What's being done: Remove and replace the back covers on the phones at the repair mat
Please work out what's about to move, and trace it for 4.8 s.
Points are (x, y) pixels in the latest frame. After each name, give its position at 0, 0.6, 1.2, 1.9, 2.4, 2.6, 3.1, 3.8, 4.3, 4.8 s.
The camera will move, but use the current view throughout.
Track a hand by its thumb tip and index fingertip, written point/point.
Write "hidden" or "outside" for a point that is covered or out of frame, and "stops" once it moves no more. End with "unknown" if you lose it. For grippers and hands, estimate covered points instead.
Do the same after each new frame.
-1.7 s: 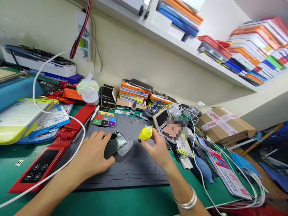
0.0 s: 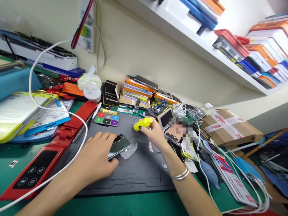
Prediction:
green smartphone: (118, 146) (119, 157) (119, 159) (119, 159) (104, 163) (103, 164) (102, 167) (100, 169) (99, 169) (100, 171)
clear round plastic pry disc: (130, 151) (130, 164) (133, 167) (135, 166) (135, 173) (135, 174) (134, 174) (132, 176) (132, 177) (135, 169)
left hand: (112, 155)/(116, 139) (113, 166)/(120, 146) (118, 167)/(121, 152) (117, 166)/(121, 153) (124, 164)/(124, 151) (123, 166)/(124, 151) (122, 168)/(124, 154) (120, 170)/(122, 155) (121, 172)/(124, 157) (119, 176)/(125, 158)
right hand: (141, 126)/(143, 120) (133, 150)/(139, 161) (135, 149)/(139, 159) (133, 148)/(139, 157) (133, 149)/(139, 162) (134, 150)/(138, 163) (135, 148)/(140, 163) (133, 150)/(138, 165) (133, 149)/(137, 164) (132, 148)/(137, 161)

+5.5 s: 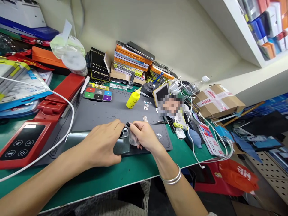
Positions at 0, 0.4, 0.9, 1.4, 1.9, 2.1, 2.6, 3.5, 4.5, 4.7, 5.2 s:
green smartphone: (97, 142) (100, 139) (102, 133) (106, 126) (103, 126) (107, 126) (111, 125) (111, 127) (114, 128) stops
clear round plastic pry disc: (133, 139) (134, 139) (132, 143) (134, 123) (137, 123) stops
left hand: (115, 149)/(121, 136) (120, 143)/(124, 126) (123, 133)/(124, 114) (119, 98)/(110, 85) (114, 95)/(106, 85) (113, 96)/(104, 87) (112, 105)/(110, 85) (109, 115)/(112, 86) (116, 112)/(118, 86) (114, 112)/(117, 86) (114, 114)/(118, 86)
right hand: (128, 123)/(133, 133) (130, 122)/(133, 134) (133, 123)/(138, 136) (128, 118)/(142, 117) (133, 113)/(141, 116) (105, 140)/(116, 124) (106, 139)/(116, 123) (112, 129)/(113, 111) (119, 129)/(121, 117) (117, 129)/(120, 118) (116, 129)/(121, 118)

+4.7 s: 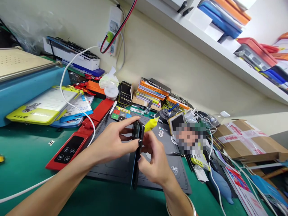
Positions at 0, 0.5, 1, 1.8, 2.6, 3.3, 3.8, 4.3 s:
green smartphone: (137, 154) (137, 154) (137, 153) (137, 152) (137, 153) (137, 153) (141, 147) (142, 150)
left hand: (139, 140)/(143, 118) (139, 142)/(143, 118) (140, 140)/(141, 118) (141, 140)/(139, 119) (141, 142)/(139, 119) (142, 141)/(139, 118) (138, 155)/(143, 121) (142, 154)/(147, 124)
right hand: (139, 156)/(142, 146) (138, 156)/(143, 146) (140, 157)/(143, 148) (138, 159)/(142, 148) (138, 158)/(142, 148) (138, 159)/(143, 149) (161, 147)/(160, 144) (164, 155)/(164, 147)

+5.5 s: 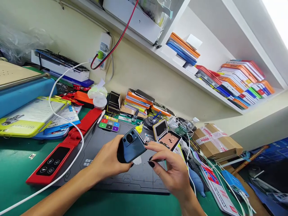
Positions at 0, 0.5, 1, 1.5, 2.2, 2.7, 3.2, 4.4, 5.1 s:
green smartphone: (131, 147) (135, 160) (131, 157) (117, 143) (117, 145) (117, 144) (117, 144) (118, 147) (118, 148)
thin rectangular metal pry shim: (147, 146) (149, 162) (153, 159) (145, 172) (134, 157) (133, 158) (132, 158) (133, 158) (132, 161)
left hand: (128, 160)/(127, 140) (126, 167)/(131, 158) (112, 129)/(138, 149) (111, 127)/(128, 131) (117, 131)/(131, 136) (115, 131)/(131, 136) (114, 131)/(130, 136) (120, 139)/(129, 139) (122, 143)/(131, 141)
right hand: (153, 161)/(151, 162) (143, 164)/(148, 167) (151, 155)/(153, 158) (137, 174)/(138, 180) (135, 159)/(134, 176) (132, 159)/(134, 176) (132, 160)/(134, 176) (131, 157)/(130, 169) (132, 157)/(131, 174)

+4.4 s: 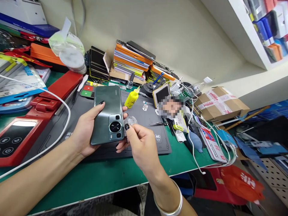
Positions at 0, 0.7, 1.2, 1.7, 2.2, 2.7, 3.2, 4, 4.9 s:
green smartphone: (108, 115) (108, 117) (101, 109) (94, 103) (94, 103) (93, 103) (98, 106) (103, 109) (106, 113)
yellow squeeze bottle: (132, 99) (132, 99) (132, 99) (144, 102) (152, 127) (152, 129) (141, 99) stops
thin rectangular metal pry shim: (126, 127) (124, 130) (123, 119) (117, 111) (119, 113) (118, 114) (120, 115) (123, 118) (121, 125)
left hand: (109, 106)/(123, 106) (112, 110)/(125, 108) (89, 87)/(115, 92) (79, 82)/(106, 85) (78, 81)/(107, 85) (79, 81)/(107, 84) (91, 87)/(111, 89) (109, 104)/(119, 102) (110, 108)/(121, 107)
right hand: (125, 126)/(124, 139) (125, 126)/(126, 144) (137, 111)/(135, 123) (138, 108)/(140, 102) (150, 131)/(144, 121) (154, 135)/(146, 124) (140, 101)/(144, 95) (123, 119)/(132, 129) (120, 119)/(124, 133)

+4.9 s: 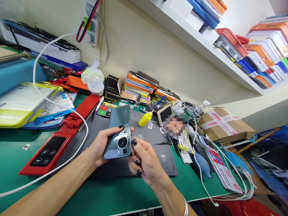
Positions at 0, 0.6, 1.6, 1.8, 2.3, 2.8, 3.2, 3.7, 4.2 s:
green smartphone: (119, 132) (116, 132) (119, 135) (120, 135) (120, 135) (122, 133) (122, 135) (127, 138) (129, 140)
thin rectangular metal pry shim: (133, 144) (131, 148) (134, 149) (134, 151) (134, 152) (135, 148) hidden hidden hidden
left hand: (123, 128)/(131, 127) (116, 117)/(128, 122) (122, 125)/(130, 128) (122, 125)/(130, 128) (122, 126)/(131, 129) (122, 120)/(127, 126) (123, 120)/(119, 103) (132, 126)/(133, 113) (134, 128)/(137, 116)
right hand: (133, 139)/(134, 152) (131, 144)/(138, 157) (133, 146)/(138, 160) (135, 149)/(140, 164) (136, 147)/(137, 162) (134, 145)/(139, 157) (132, 153)/(130, 163) (134, 159)/(132, 161) (135, 161)/(133, 165)

